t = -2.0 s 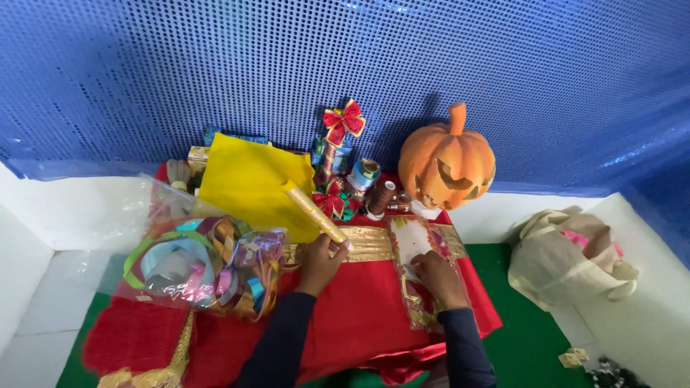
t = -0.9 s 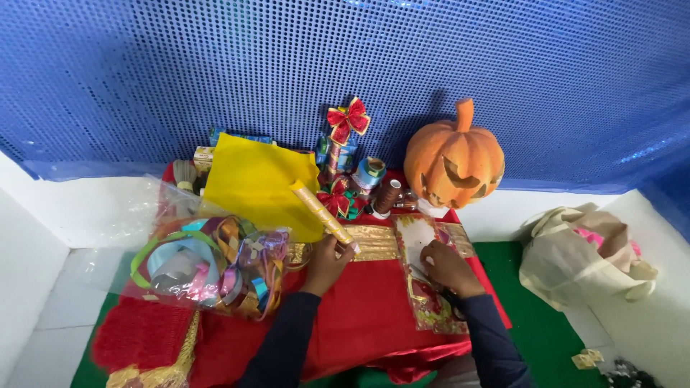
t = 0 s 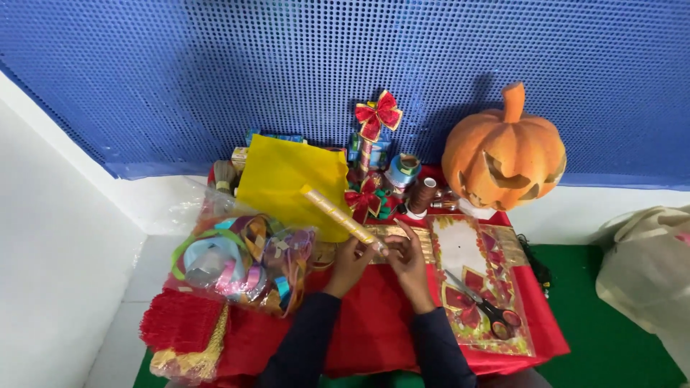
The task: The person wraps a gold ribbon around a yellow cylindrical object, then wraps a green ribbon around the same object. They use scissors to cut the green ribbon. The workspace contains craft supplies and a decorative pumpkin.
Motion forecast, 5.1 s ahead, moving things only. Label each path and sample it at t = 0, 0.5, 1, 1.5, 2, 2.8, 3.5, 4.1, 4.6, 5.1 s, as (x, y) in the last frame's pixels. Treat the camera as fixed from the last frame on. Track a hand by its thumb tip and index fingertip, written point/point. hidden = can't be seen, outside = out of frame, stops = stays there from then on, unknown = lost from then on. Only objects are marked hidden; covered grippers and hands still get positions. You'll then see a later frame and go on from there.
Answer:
right hand: (383, 252)/(403, 219) (380, 250)/(402, 220) (379, 251)/(406, 221) (391, 244)/(389, 244) (390, 244)/(389, 247) (387, 246)/(388, 248) (381, 249)/(384, 248) stops

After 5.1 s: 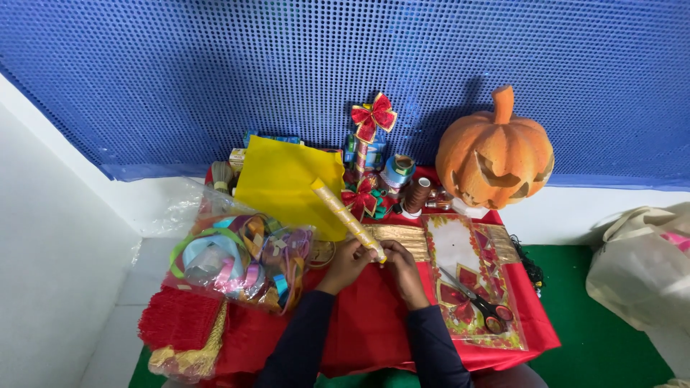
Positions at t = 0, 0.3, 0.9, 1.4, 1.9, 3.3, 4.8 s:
yellow tube wrapped in gold ribbon: (349, 220) (346, 214) (347, 215) (344, 221) (345, 223) (343, 229) (344, 236)
left hand: (376, 248)/(372, 246) (375, 246)/(371, 245) (375, 245)/(371, 244) (375, 248)/(371, 247) (377, 256)/(372, 250) (378, 245)/(370, 236) (372, 241)/(373, 229)

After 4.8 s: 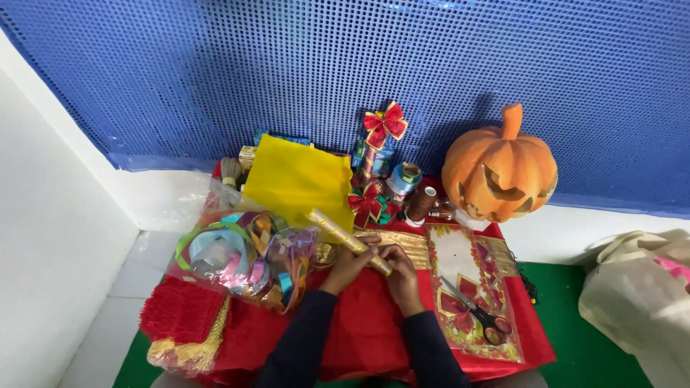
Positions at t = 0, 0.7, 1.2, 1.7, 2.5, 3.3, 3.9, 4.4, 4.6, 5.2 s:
yellow tube wrapped in gold ribbon: (350, 241) (355, 240) (362, 249) (358, 253) (363, 240) (371, 238) (367, 240) (362, 241) stops
left hand: (377, 248)/(379, 237) (381, 248)/(381, 241) (376, 248)/(369, 243) (354, 230)/(359, 225) (358, 233)/(355, 227) (340, 239)/(344, 225) (143, 205)/(151, 190) (158, 236)/(183, 228) (165, 234)/(181, 228) (161, 254)/(178, 234)
right hand: (389, 263)/(383, 255) (368, 273)/(364, 252) (366, 275)/(359, 257) (365, 265)/(356, 260) (364, 260)/(367, 258) (371, 255)/(372, 254) (366, 256)/(369, 257) (361, 259)/(364, 259) stops

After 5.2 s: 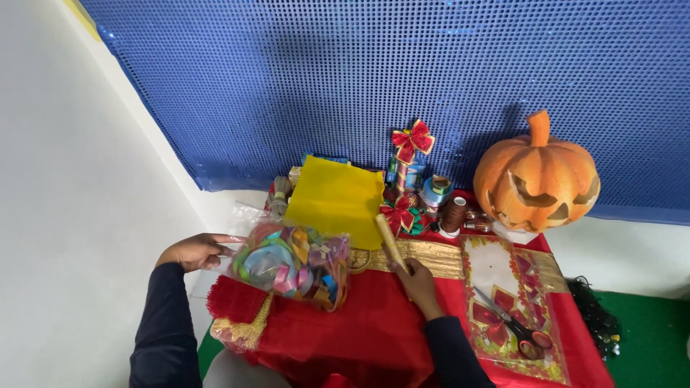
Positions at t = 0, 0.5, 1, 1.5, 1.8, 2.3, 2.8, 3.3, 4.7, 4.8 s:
yellow tube wrapped in gold ribbon: (395, 248) (394, 248) (392, 249) (391, 250) (395, 249) (396, 254) (397, 257) (395, 255) (396, 265) (395, 264)
lime green ribbon strip: hidden hidden (223, 224) (225, 216) (249, 213) (312, 214) (306, 244) (357, 299) (424, 263) (425, 272)
left hand: (226, 254)/(239, 239) (239, 239)/(243, 258) (192, 209)/(223, 214) (217, 209)/(218, 192) (251, 202)/(258, 190) (309, 207)/(325, 197) (343, 255)/(350, 256) (370, 267)/(373, 270) (389, 247)/(383, 249) (387, 248)/(381, 252)
right hand: (393, 264)/(397, 266) (393, 264)/(396, 266) (390, 264)/(396, 268) (391, 266)/(395, 269) (393, 266)/(400, 268) (399, 271)/(409, 264) (395, 267)/(408, 246) (389, 268)/(385, 264) (454, 230)/(451, 235) (436, 235)/(432, 238)

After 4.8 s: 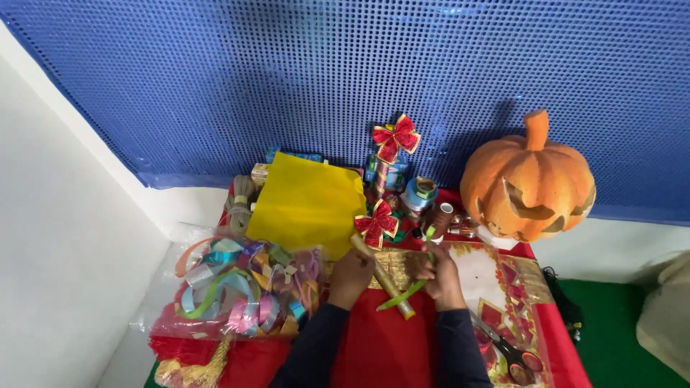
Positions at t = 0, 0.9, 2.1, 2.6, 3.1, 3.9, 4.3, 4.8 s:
yellow tube wrapped in gold ribbon: (383, 277) (384, 281) (383, 290) (379, 289) (375, 293) stops
lime green ribbon strip: (415, 286) (403, 292) (404, 300) (403, 301) (401, 305) (384, 293) stops
left hand: (374, 260)/(367, 263) (390, 257)/(374, 241) (400, 261)/(389, 248) (394, 256)/(395, 245) (384, 244)/(388, 256) (376, 244)/(389, 265) stops
right hand: (428, 243)/(424, 248) (403, 248)/(396, 249) (411, 243)/(413, 243) (405, 249)/(401, 247) (400, 252)/(393, 250) (394, 253)/(394, 251) (386, 255)/(386, 260) (399, 251)/(398, 255)

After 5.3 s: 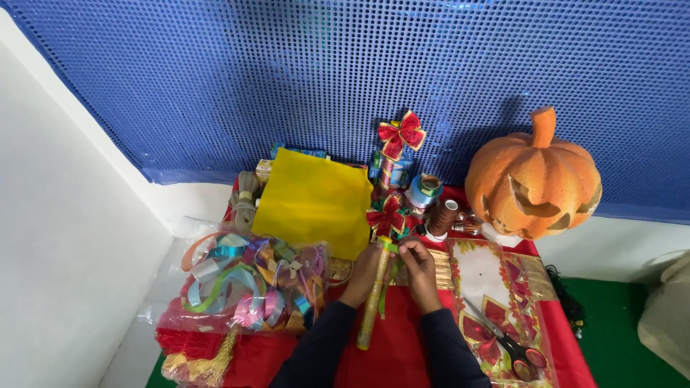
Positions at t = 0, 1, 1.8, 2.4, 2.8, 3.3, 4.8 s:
lime green ribbon strip: (386, 285) (389, 283) (389, 283) (388, 285) (388, 285) (388, 288) (368, 303)
right hand: (402, 246)/(402, 251) (404, 245)/(403, 249) (407, 247)/(406, 250) (398, 248)/(397, 251) (402, 248)/(401, 249) (396, 249)/(397, 251) (376, 258)/(376, 254)

